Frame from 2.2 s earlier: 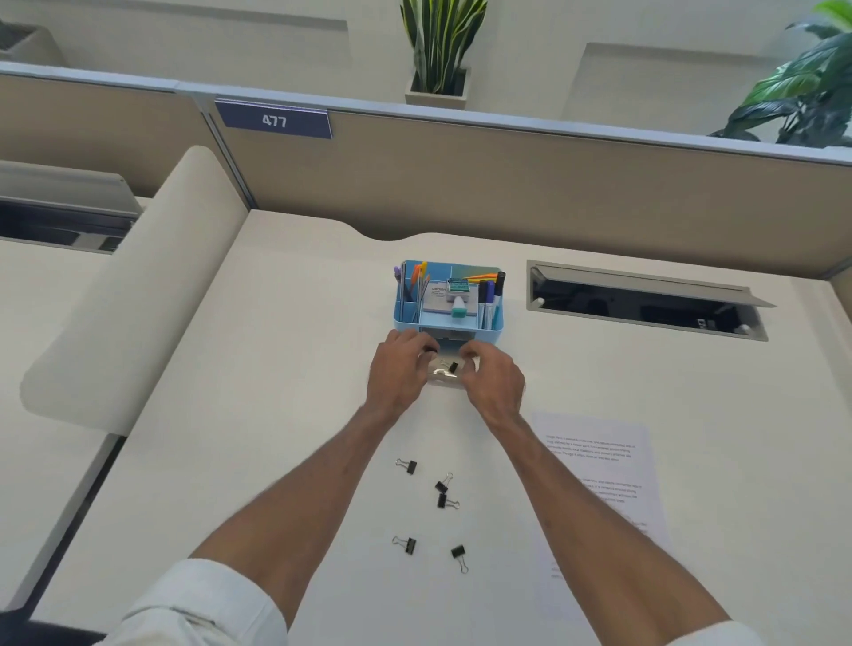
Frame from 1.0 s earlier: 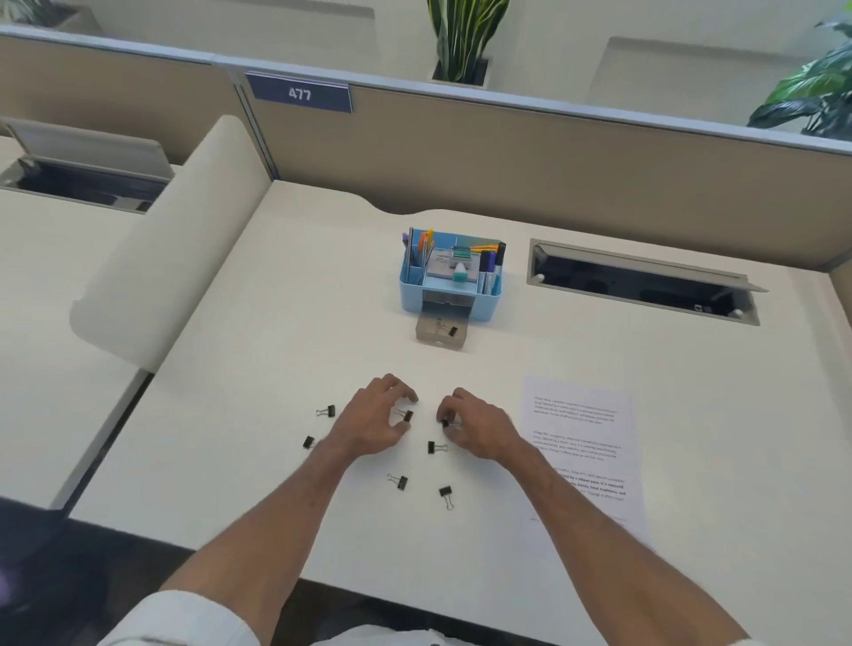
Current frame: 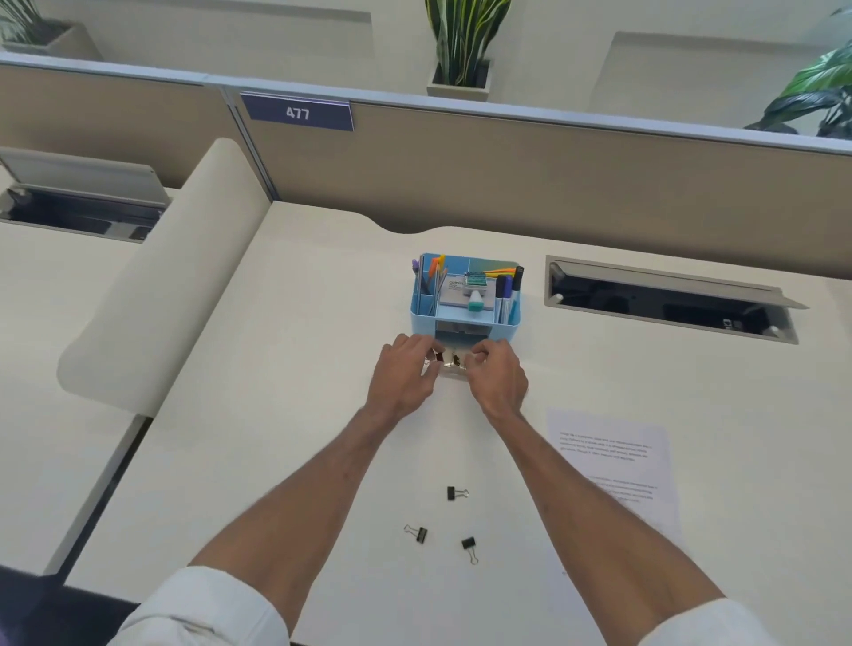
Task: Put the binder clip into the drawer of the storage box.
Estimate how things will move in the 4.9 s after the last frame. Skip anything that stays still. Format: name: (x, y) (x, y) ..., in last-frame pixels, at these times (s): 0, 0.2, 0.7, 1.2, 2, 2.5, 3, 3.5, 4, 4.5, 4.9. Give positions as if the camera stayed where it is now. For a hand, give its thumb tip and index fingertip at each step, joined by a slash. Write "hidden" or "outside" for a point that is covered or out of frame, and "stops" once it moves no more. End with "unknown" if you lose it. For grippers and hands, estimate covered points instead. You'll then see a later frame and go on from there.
black binder clip: (453, 493) (453, 493) (453, 493) (452, 496) (436, 530) (438, 502) (453, 497) (466, 469) (479, 362) hidden hidden
black binder clip: (419, 534) (419, 534) (419, 534) (419, 534) (419, 505) (414, 461) (431, 403) (453, 354) (446, 358) stops
left hand: (437, 360)/(439, 351) (447, 352)/(448, 342) (435, 368)/(440, 346) (420, 464)/(430, 447) (424, 513)/(417, 500) (420, 465)/(411, 457) (435, 406)/(425, 398) (455, 356)/(447, 345) (441, 353)/(438, 340) (407, 384)/(419, 366) (394, 438)/(405, 416)
right hand: (471, 354)/(477, 350) (496, 360)/(495, 355) (495, 399)/(488, 399) (457, 503)/(447, 484) (447, 514)/(450, 489) (436, 511)/(438, 498) (476, 493)/(442, 487) (464, 480)/(460, 470) (476, 360)/(484, 359) (480, 368)/(482, 360) (453, 504)/(461, 498)

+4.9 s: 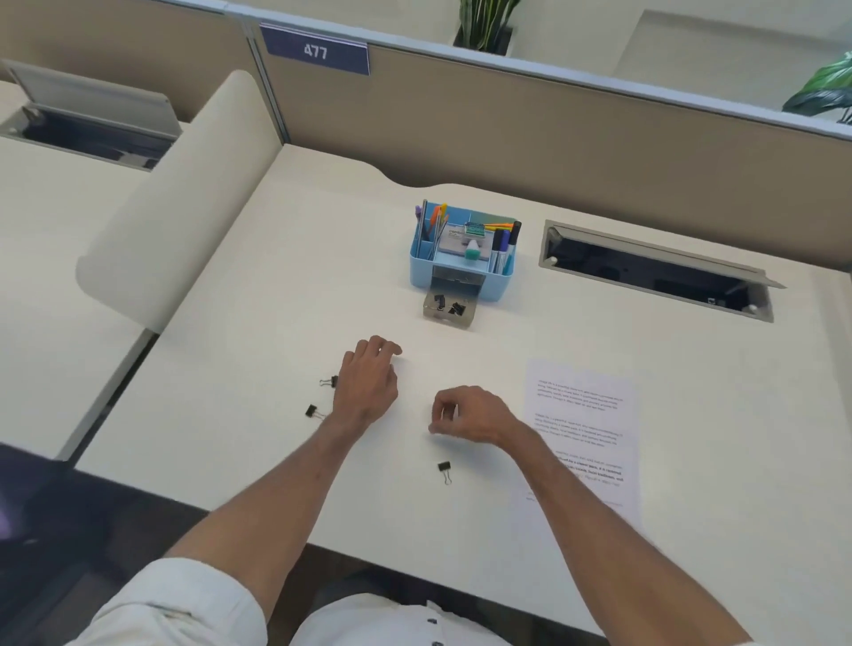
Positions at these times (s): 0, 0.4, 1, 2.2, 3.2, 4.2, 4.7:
black binder clip: (445, 468) (442, 465) (431, 421) (473, 299) hidden hidden hidden
black binder clip: (332, 381) (332, 381) (332, 381) (332, 381) (332, 381) (464, 297) hidden
black binder clip: (311, 410) (311, 410) (310, 404) (447, 303) hidden hidden hidden
left hand: (385, 366)/(397, 349) (359, 407)/(365, 383) (314, 417)/(308, 404) (441, 289)/(443, 286) (388, 281)/(401, 261) (413, 281)/(422, 245) (423, 288)/(430, 249)
right hand: (433, 427)/(441, 424) (436, 472)/(448, 456) (428, 427)/(431, 422) (469, 297)/(476, 290) (342, 393)/(337, 361) (459, 297)/(467, 290) (478, 316)/(482, 321)

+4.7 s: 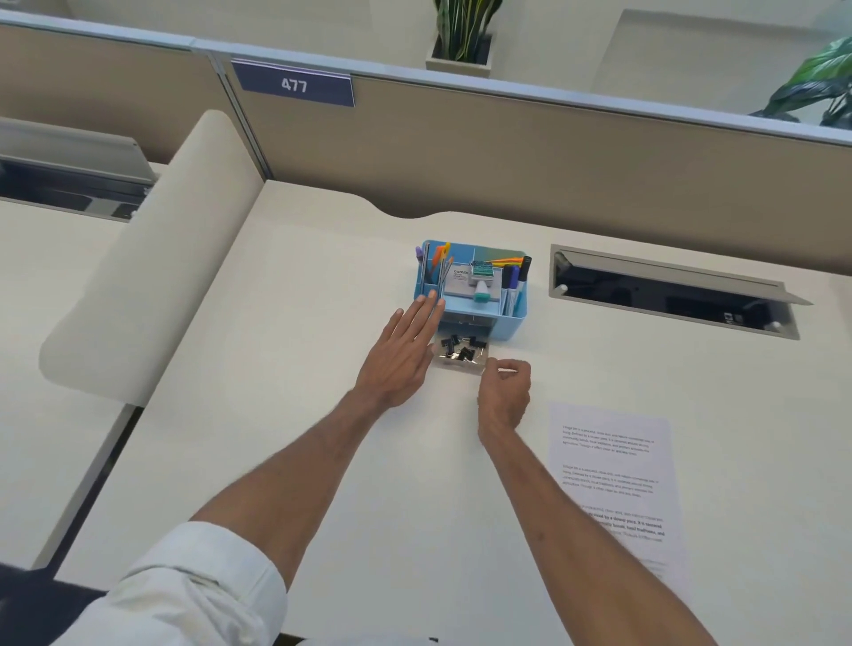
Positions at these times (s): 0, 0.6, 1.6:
translucent gray drawer: (462, 352) (465, 347) (467, 326)
right hand: (493, 364)/(497, 368) (482, 355)/(463, 362) (478, 345)/(469, 336)

